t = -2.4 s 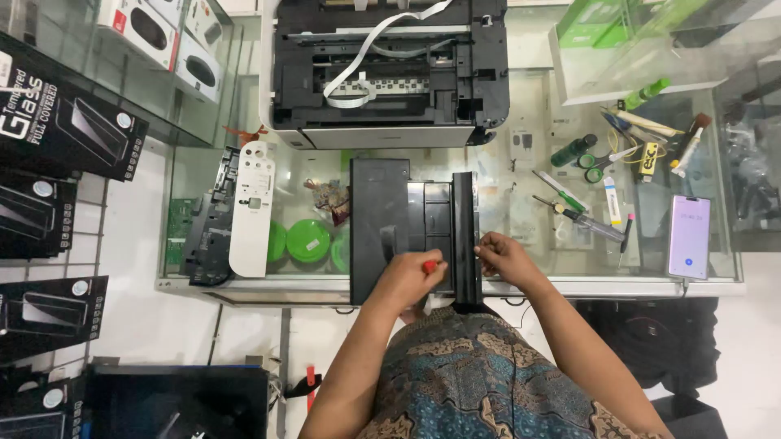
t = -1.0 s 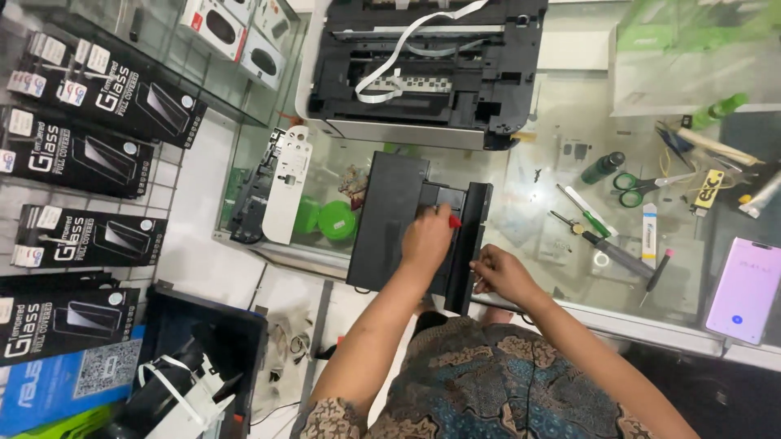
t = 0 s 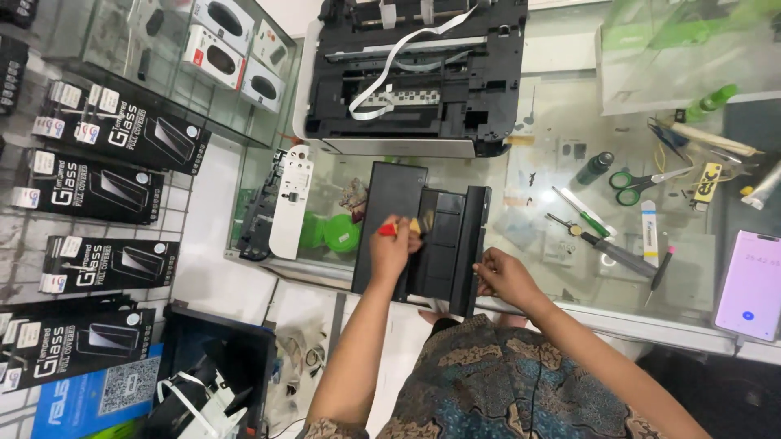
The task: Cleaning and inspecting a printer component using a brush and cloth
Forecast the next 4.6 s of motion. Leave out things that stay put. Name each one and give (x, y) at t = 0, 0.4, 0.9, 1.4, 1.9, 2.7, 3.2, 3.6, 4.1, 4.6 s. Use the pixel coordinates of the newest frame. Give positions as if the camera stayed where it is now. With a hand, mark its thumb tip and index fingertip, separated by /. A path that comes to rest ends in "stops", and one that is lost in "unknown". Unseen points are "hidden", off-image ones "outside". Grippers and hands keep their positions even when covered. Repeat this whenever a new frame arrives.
red-handled paintbrush: (406, 227) (410, 217) (409, 254) (408, 265) (430, 221) (417, 279) (427, 235) (427, 209) (432, 207) (439, 262)
left hand: (411, 222)/(415, 228) (415, 209)/(415, 218) (419, 251)/(410, 258) (408, 257)/(407, 264) (435, 223)/(436, 217) (425, 276)/(416, 282) (428, 228)/(432, 236) (429, 206)/(433, 206) (438, 201)/(440, 205) (447, 268)/(440, 275)

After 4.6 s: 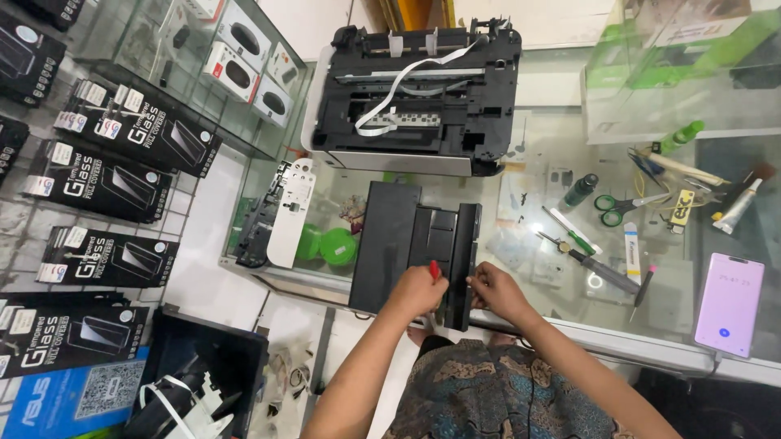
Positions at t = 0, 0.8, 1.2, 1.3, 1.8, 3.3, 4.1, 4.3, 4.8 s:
black plastic printer cover: (414, 254) (439, 254) (433, 253) (429, 254) (420, 252) stops
red-handled paintbrush: (436, 273) (356, 300) (403, 289) (392, 285) (365, 293) (386, 264) (397, 224) (401, 205) (362, 242)
left hand: (443, 278)/(436, 286) (357, 299)/(361, 289) (408, 298)/(408, 282) (395, 290)/(395, 278) (369, 297)/(369, 287) (391, 264)/(394, 260) (404, 223)/(398, 233) (404, 202)/(404, 207) (364, 237)/(365, 241)
right hand: (467, 281)/(473, 284) (501, 271)/(503, 269) (432, 316)/(434, 271) (421, 317)/(419, 260) (405, 320)/(409, 256) (409, 324)/(407, 256) (406, 320)/(395, 267) stops

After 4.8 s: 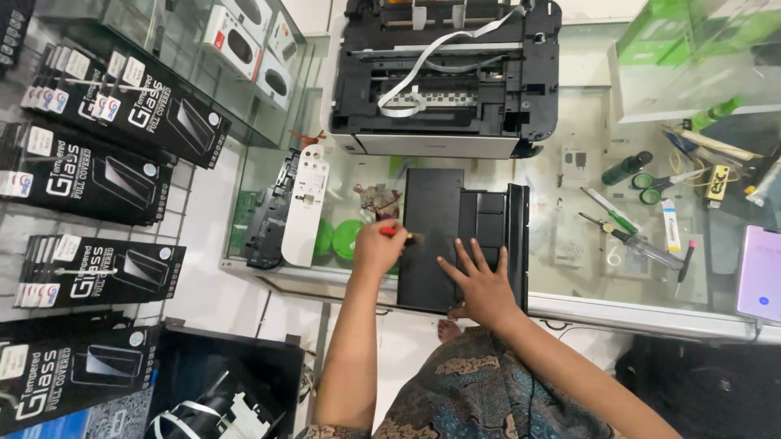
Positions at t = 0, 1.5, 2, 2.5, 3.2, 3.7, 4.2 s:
red-handled paintbrush: (400, 234) (482, 214) (497, 246) (502, 239) (529, 263) (471, 239) (435, 189)
left hand: (404, 230)/(403, 233) (488, 215)/(489, 205) (503, 250)/(512, 244) (508, 246)/(516, 239) (536, 280)/(533, 277) (477, 240)/(479, 241) (442, 190)/(446, 183)
right hand: (453, 317)/(438, 260) (507, 301)/(542, 258) (504, 303)/(540, 257) (500, 308)/(540, 269) stops

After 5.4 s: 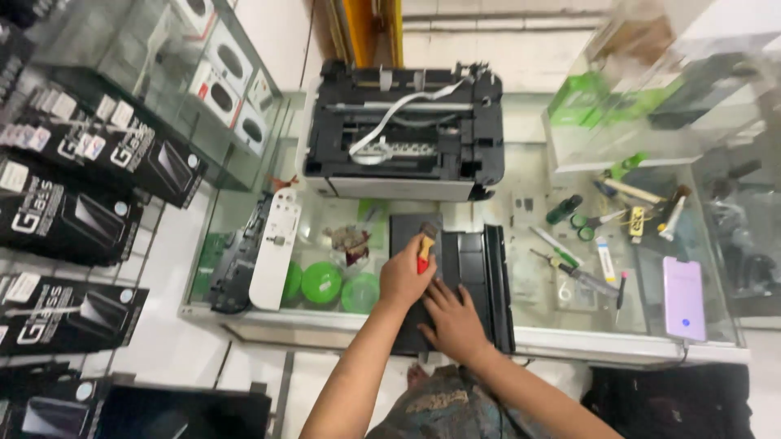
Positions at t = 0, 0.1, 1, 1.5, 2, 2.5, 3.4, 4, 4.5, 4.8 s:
red-handled paintbrush: (425, 248) (428, 242) (423, 253) (413, 265) (415, 251) (384, 221) (379, 274) (329, 281) stops
maroon and grey cloth: (350, 244) (350, 244) (350, 244) (350, 244) (350, 244) (350, 244) (350, 244) (350, 244) (352, 244) (373, 285)
left hand: (432, 257)/(424, 237) (436, 246)/(432, 230) (429, 251)/(422, 263) (418, 259)/(413, 276) (423, 245)/(425, 255) (389, 214)/(385, 216) (384, 271)/(385, 271) (363, 303)/(335, 278) (372, 255)/(366, 239) (369, 277)/(361, 269)
right hand: (420, 326)/(421, 292) (417, 327)/(419, 292) (421, 329)/(419, 292) (421, 329)/(420, 292) (419, 339)/(417, 290) (419, 340)/(416, 289) (419, 340)/(416, 291) (444, 335)/(448, 298) (519, 328)/(522, 305) (512, 313)/(511, 292)

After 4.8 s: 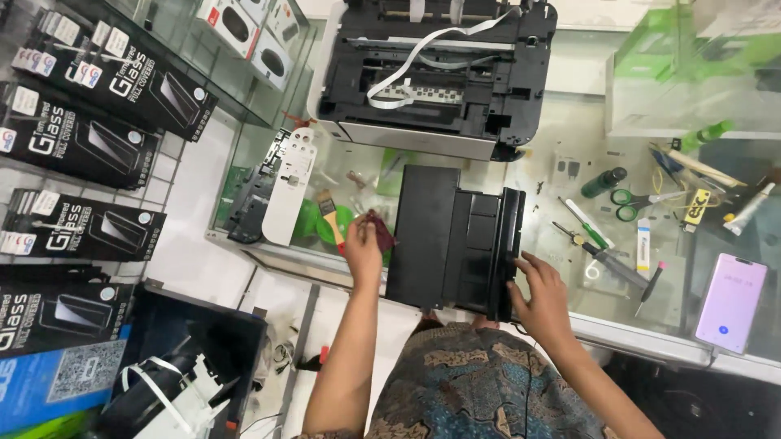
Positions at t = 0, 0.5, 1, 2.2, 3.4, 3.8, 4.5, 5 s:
maroon and grey cloth: (376, 232) (424, 280) (436, 193) (434, 204) (402, 280) (422, 174) (419, 170) (418, 275)
left hand: (372, 224)/(366, 215) (432, 308)/(439, 292) (441, 218)/(450, 197) (436, 227)/(449, 205) (409, 314)/(414, 286) (435, 198)/(437, 172) (422, 187)/(433, 168) (409, 316)/(431, 282)
right hand: (510, 282)/(514, 260) (454, 296)/(449, 243) (456, 296)/(452, 244) (454, 293)/(451, 240) (456, 291)/(452, 237) (458, 292)/(453, 238) (457, 291)/(450, 236) (453, 289)/(448, 233)

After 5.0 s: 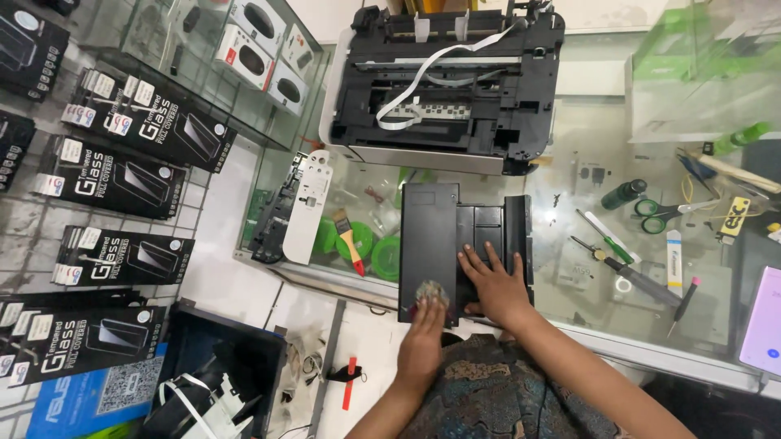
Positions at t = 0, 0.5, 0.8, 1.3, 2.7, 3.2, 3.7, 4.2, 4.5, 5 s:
black plastic printer cover: (465, 256) (462, 260) (461, 259) (457, 259) stops
maroon and grey cloth: (430, 296) (445, 250) (481, 286) (510, 274) (447, 217) (452, 257) (456, 221) (454, 256) (448, 282) (457, 270)
left hand: (423, 337)/(444, 303) (439, 243)/(439, 232) (461, 281)/(464, 269) (402, 291)/(397, 278) (402, 276)/(393, 260) stops
right hand: (466, 310)/(459, 253) (467, 298)/(464, 258) (507, 269)/(483, 266) (524, 277)/(536, 267) (448, 232)/(444, 216) (456, 264)/(449, 263) (460, 230)/(458, 218) (462, 273)/(456, 259) (458, 301)/(446, 287) (468, 293)/(459, 270)

